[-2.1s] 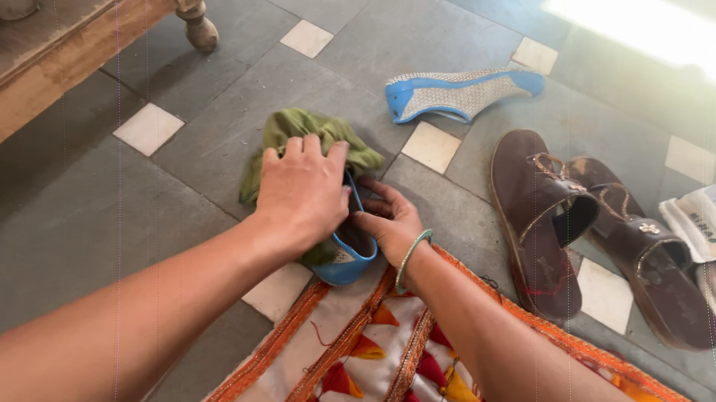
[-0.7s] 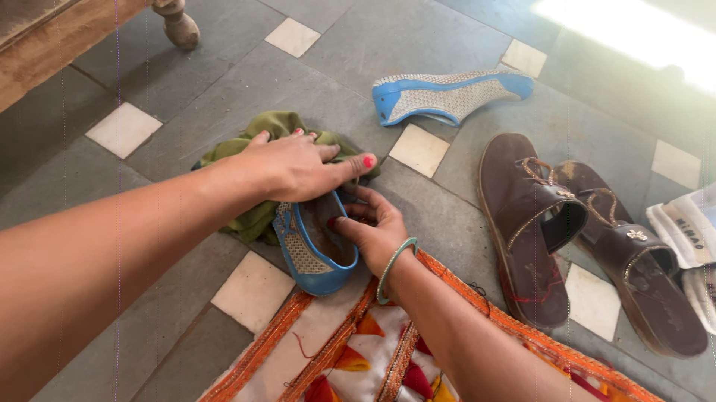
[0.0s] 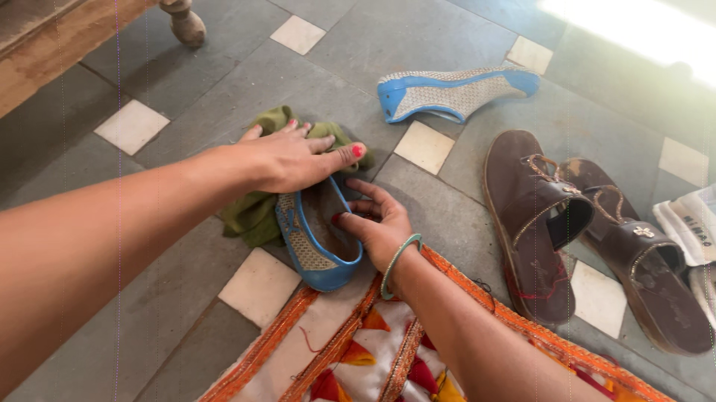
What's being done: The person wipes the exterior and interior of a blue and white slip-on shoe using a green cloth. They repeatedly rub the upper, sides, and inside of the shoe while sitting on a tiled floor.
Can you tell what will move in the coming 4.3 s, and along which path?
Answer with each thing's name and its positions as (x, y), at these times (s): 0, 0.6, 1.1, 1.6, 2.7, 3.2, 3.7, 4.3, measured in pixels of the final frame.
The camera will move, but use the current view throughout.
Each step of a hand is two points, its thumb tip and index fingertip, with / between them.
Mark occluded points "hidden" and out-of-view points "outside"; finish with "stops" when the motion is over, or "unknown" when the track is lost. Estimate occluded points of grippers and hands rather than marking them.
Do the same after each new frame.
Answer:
green cloth: (274, 173) (279, 180) (240, 219) (250, 136) (251, 131) (262, 143) (309, 126) (251, 96)
blue and white slip-on shoe: (315, 226) (320, 232) (302, 228) (152, 298) stops
left hand: (361, 158)/(326, 133) (336, 213)/(315, 135) (233, 198)/(233, 176) (225, 62)/(241, 95) (156, 96)/(140, 95) outside/(226, 20) (177, 148)/(100, 78) (198, 112)/(199, 68)
right hand: (343, 220)/(350, 182) (341, 217)/(351, 181) (324, 221)/(345, 185) (282, 164)/(264, 66) (313, 97)/(329, 64) (232, 183)/(226, 117) (318, 86)/(340, 33) (275, 73)/(305, 13)

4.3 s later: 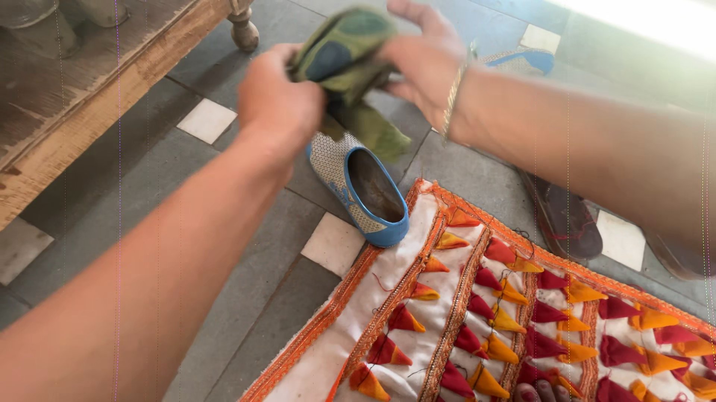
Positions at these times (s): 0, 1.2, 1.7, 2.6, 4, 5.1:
green cloth: (347, 73) (386, 47) (329, 91) (346, 119) (362, 119) (346, 132)
blue and white slip-on shoe: (358, 184) (358, 184) (369, 181) (351, 162) (351, 174) (344, 178)
left hand: (310, 87)/(306, 52) (418, 30)/(396, 68) (326, 116)/(319, 75) (336, 136)/(349, 109) (344, 119)/(358, 111) (335, 146)/(338, 123)
right hand: (374, 51)/(388, 4) (390, 70)/(402, 67) (360, 170)/(359, 117) (392, 186)/(359, 131) (389, 187)/(364, 139) (387, 190)/(362, 148)

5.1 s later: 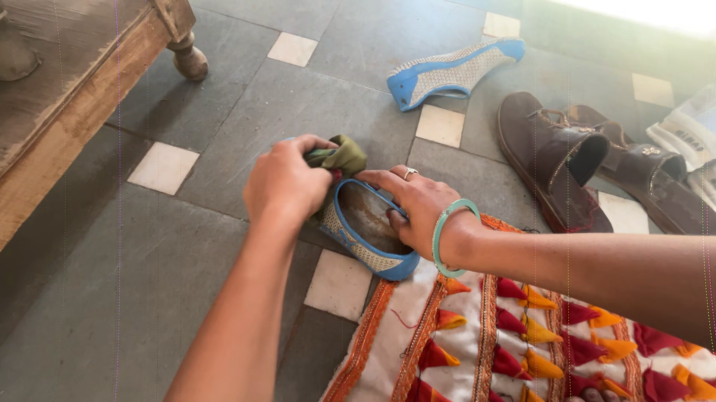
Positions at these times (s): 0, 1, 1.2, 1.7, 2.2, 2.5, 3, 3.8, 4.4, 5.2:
green cloth: (338, 157) (325, 158) (326, 141) (321, 155) (326, 162) (327, 146) (327, 161) (329, 156) (329, 163) (329, 154)
left hand: (329, 175)/(326, 147) (316, 177)/(310, 149) (311, 157)/(315, 131) (311, 174)/(309, 146) (318, 181)/(317, 152) (312, 162)/(315, 134) (316, 184)/(310, 154) (322, 175)/(318, 149) (322, 181)/(319, 155) (317, 174)/(318, 147)

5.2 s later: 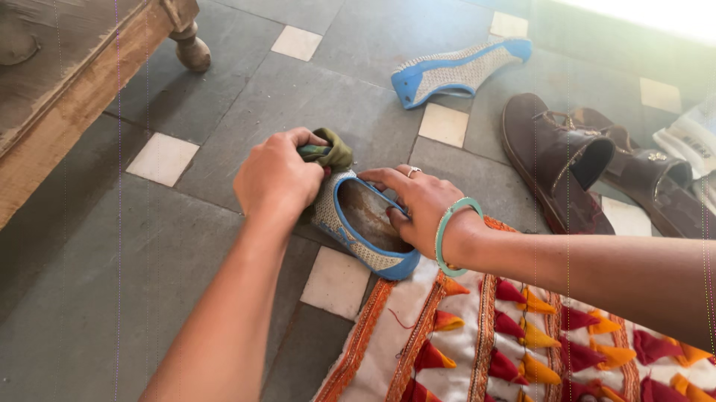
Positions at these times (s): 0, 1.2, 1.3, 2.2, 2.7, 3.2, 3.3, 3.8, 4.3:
left hand: (317, 171)/(318, 144) (319, 176)/(317, 148) (317, 171)/(318, 142) (314, 148)/(323, 129) (314, 168)/(314, 137) (321, 174)/(323, 145) (317, 175)/(320, 144) (318, 177)/(320, 147) (318, 164)/(321, 136)

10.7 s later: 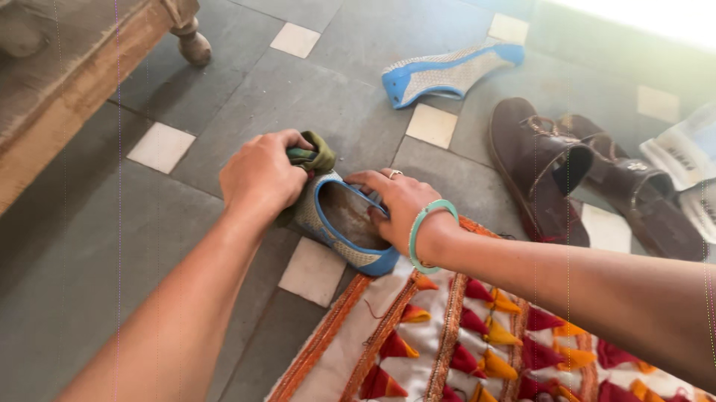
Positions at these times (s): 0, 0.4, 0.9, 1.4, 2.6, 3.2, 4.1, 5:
green cloth: (310, 154) (319, 155) (327, 153) (333, 153) (327, 162) (329, 162) (330, 167) (320, 170)
blue and white slip-on shoe: (339, 217) (344, 217) (353, 218) (354, 223) (345, 231) stops
left hand: (302, 174)/(305, 149) (305, 164)/(318, 141) (320, 178)/(319, 141) (319, 175)/(321, 146) (320, 182)/(321, 157) (321, 181)/(319, 156) (314, 183)/(322, 156) (300, 190)/(316, 159)
right hand: (375, 213)/(350, 180) (380, 210)/(353, 176) (384, 214)/(361, 176) (389, 220)/(367, 181) (378, 223)/(353, 187) stops

